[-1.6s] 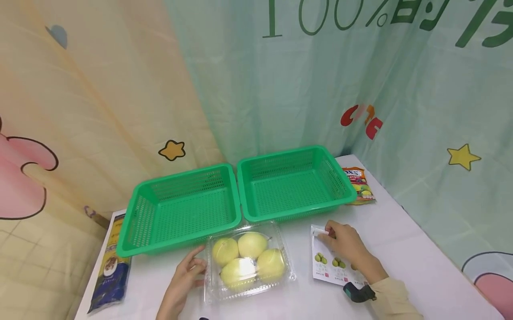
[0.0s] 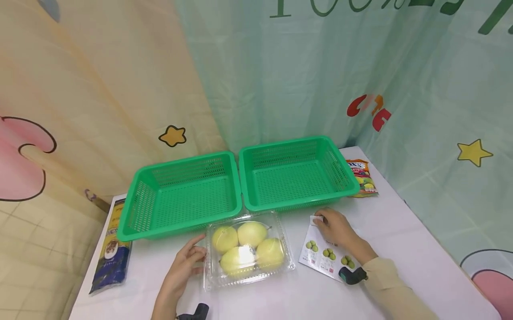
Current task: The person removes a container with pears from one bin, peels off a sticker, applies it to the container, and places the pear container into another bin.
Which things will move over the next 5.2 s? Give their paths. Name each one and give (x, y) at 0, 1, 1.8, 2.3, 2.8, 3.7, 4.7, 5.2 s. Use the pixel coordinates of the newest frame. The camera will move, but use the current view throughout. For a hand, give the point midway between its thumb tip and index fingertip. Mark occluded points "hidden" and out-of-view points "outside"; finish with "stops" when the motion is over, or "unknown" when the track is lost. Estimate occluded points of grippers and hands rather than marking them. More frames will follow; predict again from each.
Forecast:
pear label sticker: (318, 220) (323, 213) (321, 213) (316, 221) (319, 219) (321, 215) (315, 213) (293, 221)
left hand: (201, 244) (201, 245) (201, 244) (201, 244) (201, 244) (201, 243) (196, 242) (187, 241)
right hand: (314, 221) (317, 208) (320, 205) (312, 225) (315, 222) (322, 209) (309, 214) (289, 220)

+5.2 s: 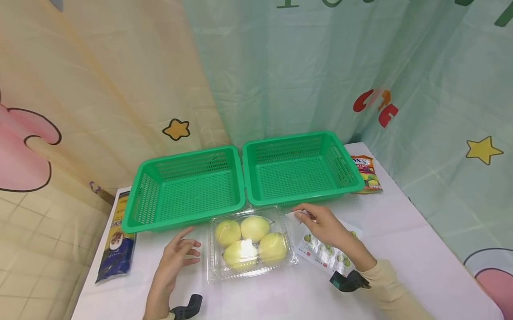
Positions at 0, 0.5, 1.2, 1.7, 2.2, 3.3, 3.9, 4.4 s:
pear label sticker: (296, 217) (271, 232) (250, 242) (251, 244) (251, 238) (250, 235) stops
left hand: (190, 235) (210, 236) (240, 244) (248, 250) (243, 246) stops
right hand: (292, 216) (267, 231) (254, 247) (251, 253) (250, 235) (248, 228) stops

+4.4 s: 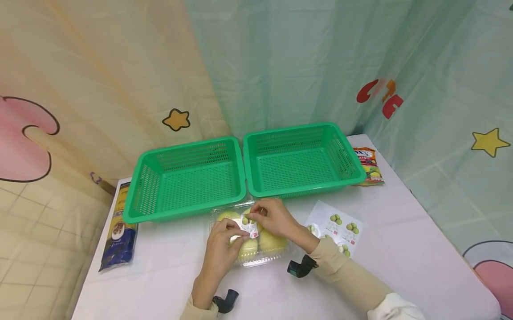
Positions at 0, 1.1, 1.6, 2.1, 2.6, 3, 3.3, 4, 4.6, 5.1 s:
left hand: (245, 238) (247, 231) (246, 226) (244, 225) (242, 225) (242, 225) (241, 224) (240, 223) (204, 226) (204, 233)
right hand: (246, 219) (247, 217) (246, 217) (251, 228) (253, 234) (255, 242) (256, 245) (252, 246) (288, 214) (284, 211)

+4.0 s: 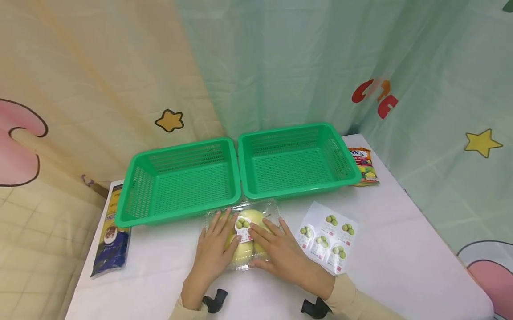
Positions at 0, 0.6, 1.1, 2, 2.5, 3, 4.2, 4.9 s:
left hand: (235, 226) (198, 229) (198, 236) (203, 238) (203, 239) (205, 239) (203, 242) (200, 240)
right hand: (247, 249) (284, 215) (279, 213) (279, 218) (281, 221) (285, 223) stops

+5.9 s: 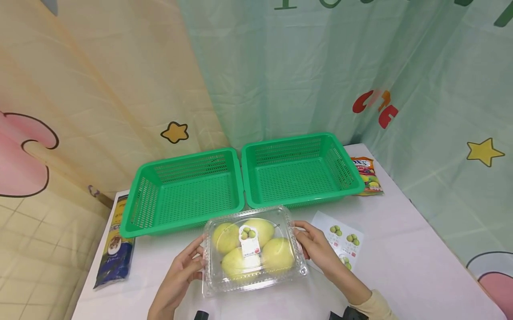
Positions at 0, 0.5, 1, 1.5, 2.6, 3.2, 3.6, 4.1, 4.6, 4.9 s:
clear plastic container of pears: (252, 249) (252, 248) (256, 243) (254, 240) (251, 225) (257, 210) (261, 197) (267, 189) (275, 178) (281, 172)
left hand: (202, 249) (202, 248) (202, 246) (199, 243) (198, 227) (205, 212) (211, 197) (221, 186) (231, 178) (239, 174)
right hand: (290, 229) (290, 227) (294, 220) (294, 214) (294, 200) (298, 189) (302, 177) (307, 171) (313, 163) (318, 159)

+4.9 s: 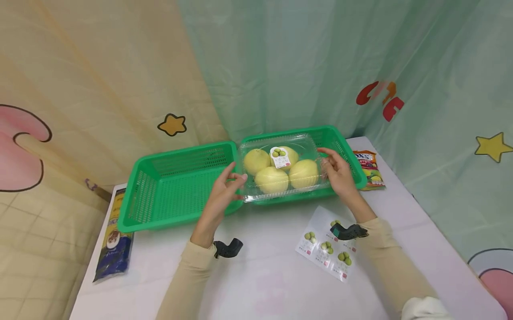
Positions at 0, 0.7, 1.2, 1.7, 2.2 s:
clear plastic container of pears: (281, 168) (290, 163) (290, 167) stops
left hand: (238, 169) (252, 165) (262, 168) (269, 172) (270, 175)

